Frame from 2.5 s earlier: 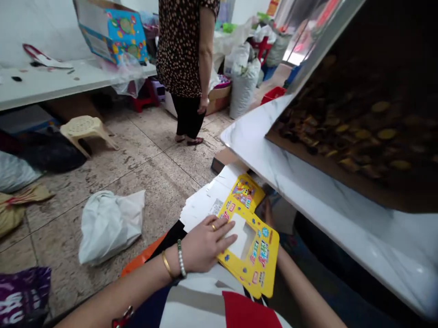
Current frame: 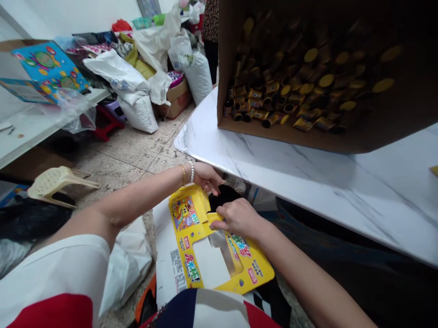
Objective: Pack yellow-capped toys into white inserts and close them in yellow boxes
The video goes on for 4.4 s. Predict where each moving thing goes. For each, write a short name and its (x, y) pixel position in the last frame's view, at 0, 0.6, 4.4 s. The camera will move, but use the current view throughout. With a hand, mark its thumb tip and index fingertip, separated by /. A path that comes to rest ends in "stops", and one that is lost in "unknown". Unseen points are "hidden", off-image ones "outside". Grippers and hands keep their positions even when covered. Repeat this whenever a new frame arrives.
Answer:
stack of flat yellow box blanks: (207, 251) (217, 245) (231, 230)
left hand: (224, 183)/(223, 184) (144, 196)/(147, 194) (260, 263)/(282, 247)
right hand: (212, 225)/(224, 217) (226, 217)/(233, 216) (285, 239)/(287, 228)

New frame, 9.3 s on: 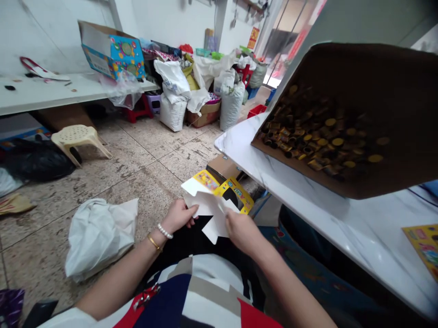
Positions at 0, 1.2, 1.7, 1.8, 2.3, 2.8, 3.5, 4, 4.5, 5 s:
yellow window box with white interior: (216, 200) (261, 211) (266, 204) (255, 205) (245, 231) (233, 237) (237, 242) (223, 235) stops
left hand: (202, 205)/(197, 212) (270, 210)/(251, 194) unknown
right hand: (230, 217)/(225, 215) (304, 230)/(340, 176) (297, 218)/(282, 201) (283, 235)/(279, 229) (257, 243)/(251, 244) (239, 252)/(248, 232) (224, 264)/(223, 243) (217, 259)/(221, 240) (210, 257)/(212, 242) (214, 258)/(208, 246)

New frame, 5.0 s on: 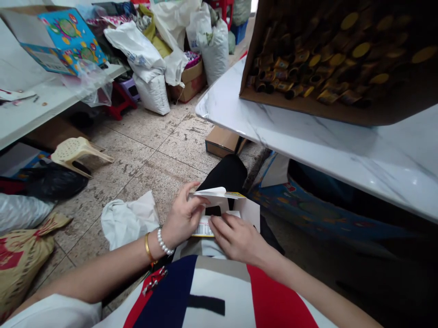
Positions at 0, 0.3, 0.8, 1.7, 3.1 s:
yellow window box with white interior: (221, 212) (226, 215) (221, 212) (217, 213) (214, 218)
left hand: (200, 205)/(208, 204) (210, 222)/(215, 214) (212, 225)/(218, 222) (210, 208)/(212, 192) (208, 199)/(208, 198)
right hand: (216, 233)/(209, 223) (284, 241)/(277, 229) (231, 208)/(247, 178) (228, 208)/(228, 190) (232, 203)/(227, 198)

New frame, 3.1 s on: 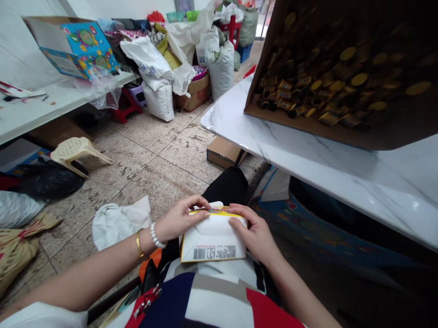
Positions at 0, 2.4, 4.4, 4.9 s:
yellow window box with white interior: (214, 234) (273, 125) (269, 106) (273, 100)
left hand: (209, 213)/(209, 211) (247, 131)/(274, 118) (251, 98)/(270, 81) (252, 96)/(263, 95)
right hand: (233, 219)/(228, 213) (307, 123)/(301, 93) (290, 108)/(281, 100) (312, 82)/(300, 79)

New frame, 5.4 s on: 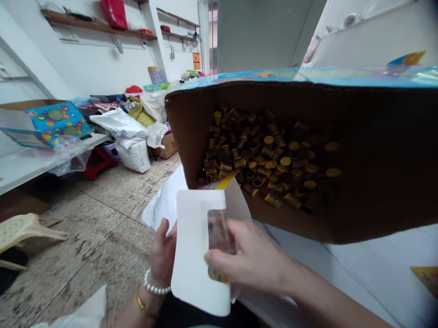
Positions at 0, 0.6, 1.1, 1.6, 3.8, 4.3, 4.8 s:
yellow window box with white interior: (209, 241) (204, 236) (205, 233) (187, 233) hidden hidden (203, 228)
yellow-capped brown toy: (250, 208) (250, 208) (250, 208) (236, 202) hidden hidden (219, 242)
yellow-capped brown toy: hidden hidden hidden hidden (247, 204) (229, 216) (212, 226)
left hand: (171, 220)/(197, 220) (182, 234)/(195, 228) unknown
right hand: (211, 253)/(207, 248) (199, 256)/(199, 233) (201, 265)/(193, 232) (242, 205)/(228, 196) (237, 214)/(239, 197) unknown

